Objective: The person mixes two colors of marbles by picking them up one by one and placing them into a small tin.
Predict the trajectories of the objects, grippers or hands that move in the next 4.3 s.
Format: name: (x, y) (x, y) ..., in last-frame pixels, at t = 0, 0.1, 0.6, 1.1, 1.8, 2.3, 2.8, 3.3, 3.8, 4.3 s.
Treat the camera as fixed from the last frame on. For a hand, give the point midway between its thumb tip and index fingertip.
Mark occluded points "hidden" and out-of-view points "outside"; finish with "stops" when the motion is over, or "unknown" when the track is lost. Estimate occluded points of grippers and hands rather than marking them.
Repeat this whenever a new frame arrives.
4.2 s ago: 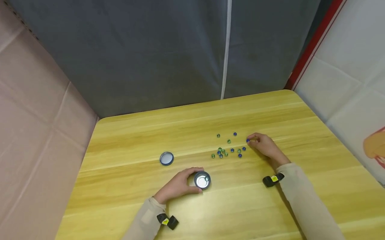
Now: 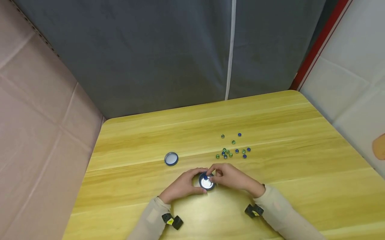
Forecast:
right hand: (208, 180) (209, 179) (220, 166) (234, 155) (249, 148) stops

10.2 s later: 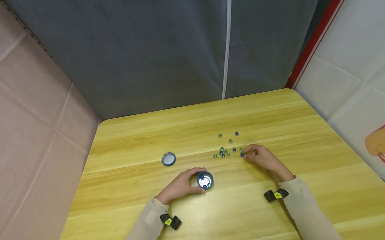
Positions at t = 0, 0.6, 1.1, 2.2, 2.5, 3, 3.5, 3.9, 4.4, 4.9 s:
blue glass marble: (242, 155) (242, 155) (242, 155) (236, 158) (229, 162) (216, 169) (207, 178) (207, 184) stops
right hand: (245, 156) (244, 156) (243, 156) (238, 160) (232, 164) (217, 172) (208, 181) (207, 182) (208, 181) (215, 171)

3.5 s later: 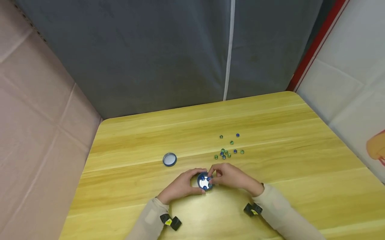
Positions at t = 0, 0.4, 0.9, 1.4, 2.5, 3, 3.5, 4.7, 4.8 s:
right hand: (209, 182) (208, 183) (208, 181) (216, 172) (236, 155) (241, 152) stops

